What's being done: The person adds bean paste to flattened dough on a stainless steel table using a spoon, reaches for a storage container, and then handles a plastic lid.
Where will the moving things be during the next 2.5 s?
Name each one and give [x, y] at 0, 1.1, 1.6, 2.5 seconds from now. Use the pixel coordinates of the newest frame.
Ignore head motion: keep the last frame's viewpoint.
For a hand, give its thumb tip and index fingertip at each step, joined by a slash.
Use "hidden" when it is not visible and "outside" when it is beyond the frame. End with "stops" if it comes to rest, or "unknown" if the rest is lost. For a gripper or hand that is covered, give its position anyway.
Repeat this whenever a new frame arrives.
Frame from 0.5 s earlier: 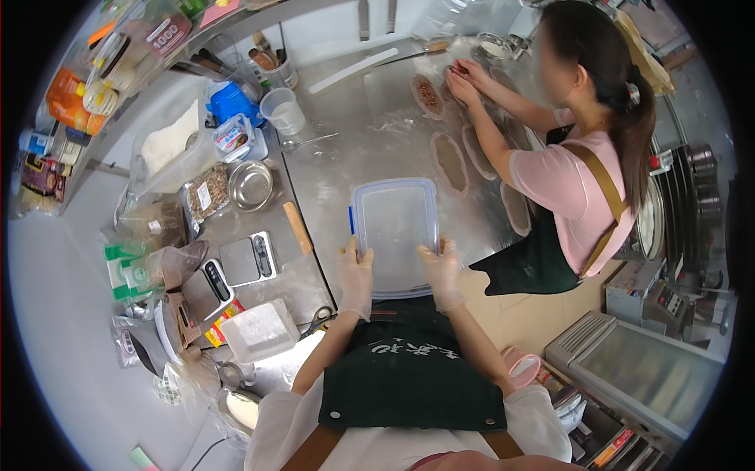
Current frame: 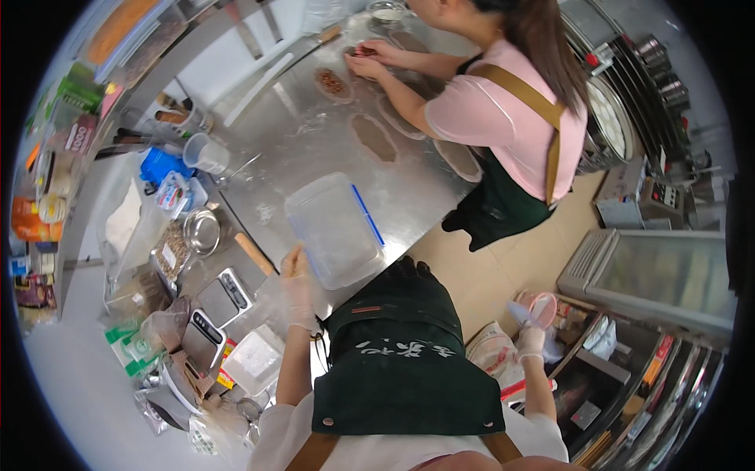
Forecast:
clear plastic container with blue clips: [335, 231] [302, 214] [146, 175] [238, 206]
clear plastic lid with blue seal: [533, 324] [450, 215] [413, 149] [239, 230]
left hand: [301, 258]/[298, 249] [305, 277]/[304, 258] [160, 284]/[157, 229] [216, 295]/[225, 263]
right hand: [524, 324]/[525, 324] [470, 250]/[479, 249] [451, 208]/[460, 196] [283, 168]/[268, 179]

